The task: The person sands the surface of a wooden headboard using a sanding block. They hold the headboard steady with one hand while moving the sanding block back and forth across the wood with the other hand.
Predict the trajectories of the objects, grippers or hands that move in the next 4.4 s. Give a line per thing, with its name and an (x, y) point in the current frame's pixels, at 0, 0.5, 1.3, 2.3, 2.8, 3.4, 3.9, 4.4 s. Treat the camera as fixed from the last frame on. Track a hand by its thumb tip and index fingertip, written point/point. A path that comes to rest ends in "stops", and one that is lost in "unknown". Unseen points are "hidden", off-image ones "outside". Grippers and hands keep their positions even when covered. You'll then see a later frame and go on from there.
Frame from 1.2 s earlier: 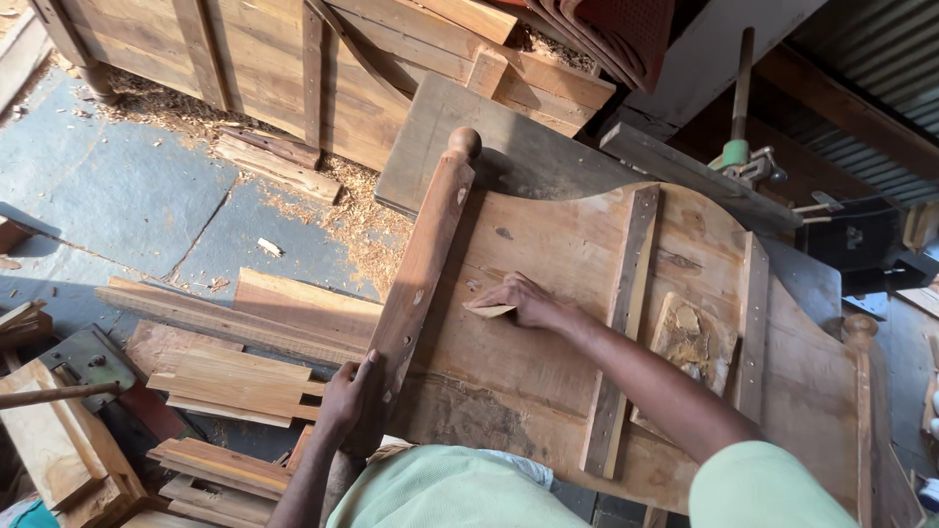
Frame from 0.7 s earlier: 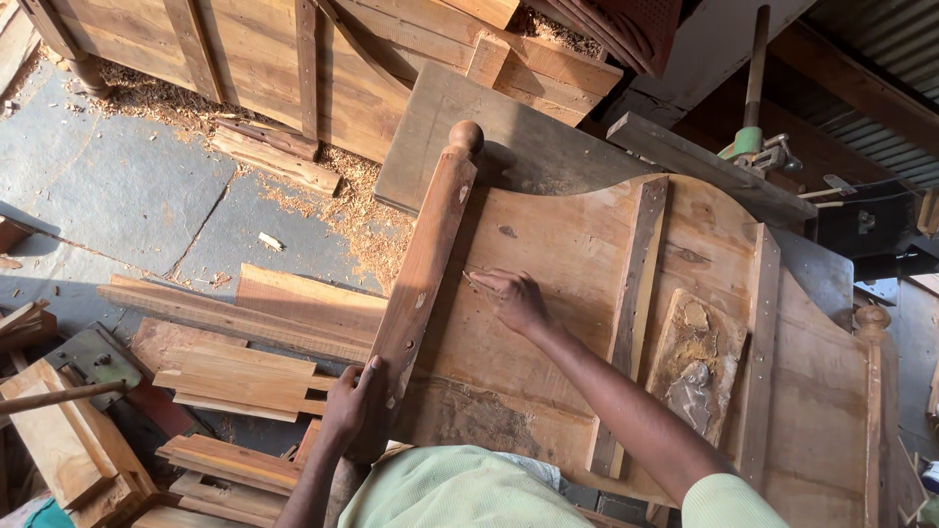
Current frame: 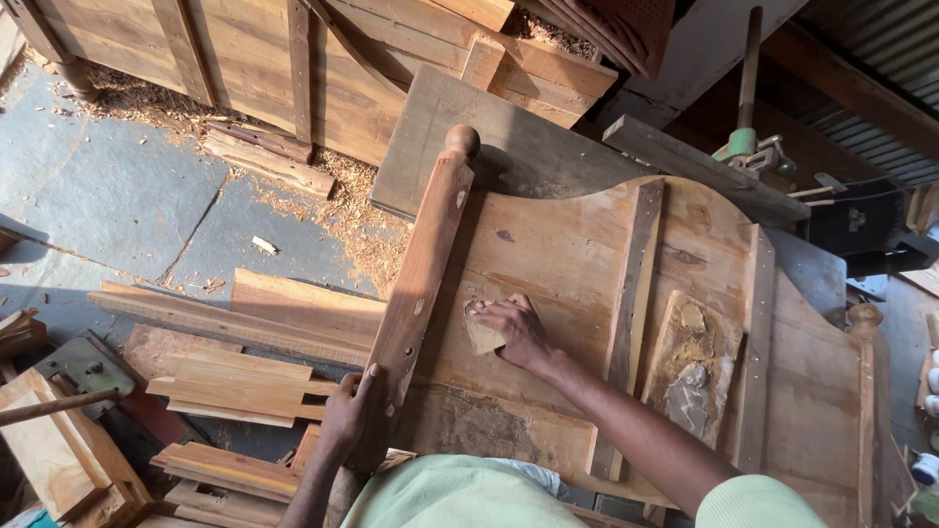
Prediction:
thin blue and tan scraper blade: (484, 330) (462, 296) (478, 329) (400, 332) (425, 266) (424, 270) (427, 258) (344, 254)
right hand: (482, 338)/(473, 315) (474, 317)/(460, 291) (499, 335)/(473, 305) (427, 326)/(388, 318) (428, 271)/(422, 271) (429, 276)/(432, 277) (432, 262)/(439, 254) (379, 250)/(337, 231)

